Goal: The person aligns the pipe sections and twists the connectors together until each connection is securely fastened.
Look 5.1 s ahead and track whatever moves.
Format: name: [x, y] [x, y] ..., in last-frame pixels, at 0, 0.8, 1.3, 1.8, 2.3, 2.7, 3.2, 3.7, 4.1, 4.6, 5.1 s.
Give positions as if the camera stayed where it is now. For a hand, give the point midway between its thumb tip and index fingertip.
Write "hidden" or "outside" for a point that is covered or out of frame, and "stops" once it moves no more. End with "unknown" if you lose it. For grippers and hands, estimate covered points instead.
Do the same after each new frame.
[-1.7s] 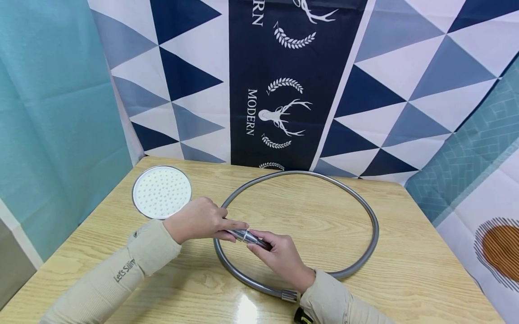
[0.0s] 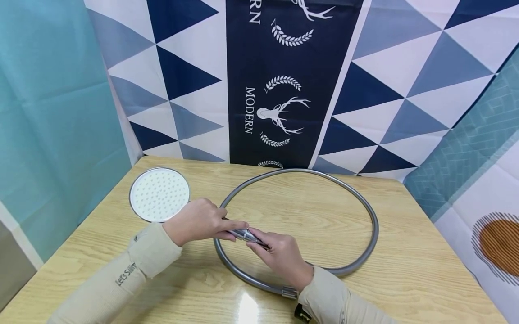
chrome shower head with white face: [168, 200] [165, 200] [165, 200] [166, 201] [164, 201] [163, 200] [168, 201] [198, 187] [233, 188] [254, 199] [257, 207]
gray flexible shower hose: [312, 172] [310, 171] [310, 172] [310, 172] [308, 172] [307, 171] [308, 171] [313, 172] [324, 174] [333, 178] [336, 178]
left hand: [249, 234] [246, 234] [246, 233] [246, 234] [244, 235] [244, 235] [244, 236] [259, 220] [283, 220] [297, 230] [297, 236]
right hand: [257, 236] [253, 236] [254, 235] [256, 237] [253, 237] [251, 237] [253, 238] [275, 230] [299, 234] [314, 243] [313, 251]

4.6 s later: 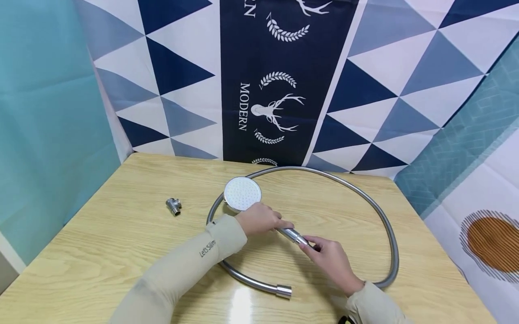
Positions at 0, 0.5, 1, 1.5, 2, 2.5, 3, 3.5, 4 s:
chrome shower head with white face: [248, 198] [251, 206] [253, 206] [253, 206] [246, 204] [243, 210] stops
left hand: [291, 229] [291, 235] [291, 236] [292, 240] [285, 237] [228, 202] [188, 198] [180, 203] [186, 209]
right hand: [309, 242] [308, 250] [309, 257] [313, 256] [308, 254] [278, 245] [266, 270] [271, 284] [266, 288]

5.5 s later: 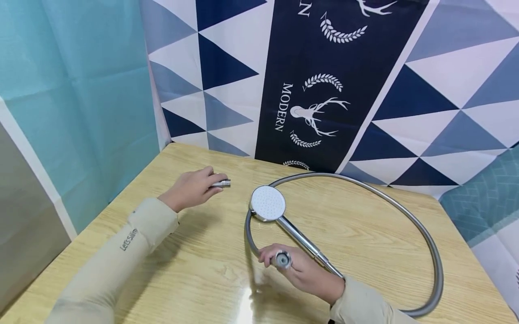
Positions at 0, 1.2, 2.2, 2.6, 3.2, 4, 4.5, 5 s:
gray flexible shower hose: [370, 188] [377, 190] [380, 193] [379, 191] [377, 191] [381, 192] stops
small metal angle valve: [219, 184] [264, 194] [266, 201] [261, 207] [257, 212] [254, 208] stops
left hand: [233, 185] [277, 197] [277, 205] [272, 212] [267, 217] stops
right hand: [277, 264] [317, 206] [292, 230] [284, 232] [276, 232] [275, 230] [277, 232] [279, 227]

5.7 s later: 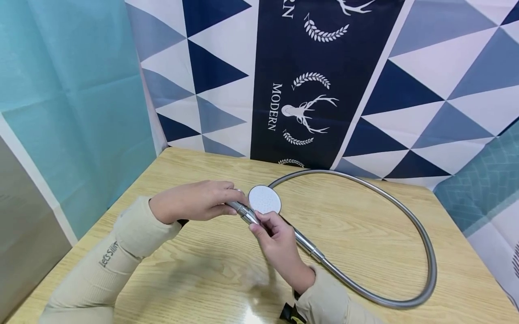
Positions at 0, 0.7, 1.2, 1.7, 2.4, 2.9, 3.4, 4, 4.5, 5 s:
small metal angle valve: [235, 205] [236, 207] [237, 205] [236, 205] [236, 207] [237, 210] [229, 211] [222, 210] [224, 209] [229, 211]
left hand: [248, 210] [250, 212] [250, 210] [251, 212] [251, 214] [250, 218] [241, 218] [233, 216] [236, 217] [241, 219]
right hand: [258, 222] [258, 223] [259, 222] [261, 221] [261, 224] [264, 224] [254, 229] [245, 225] [247, 224] [252, 221]

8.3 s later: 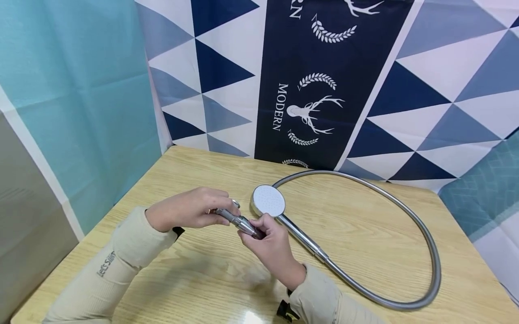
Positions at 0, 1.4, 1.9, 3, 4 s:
small metal angle valve: [227, 214] [239, 200] [240, 204] stops
left hand: [240, 222] [254, 209] [254, 212] stops
right hand: [252, 232] [262, 213] [264, 224] [265, 225] [265, 216]

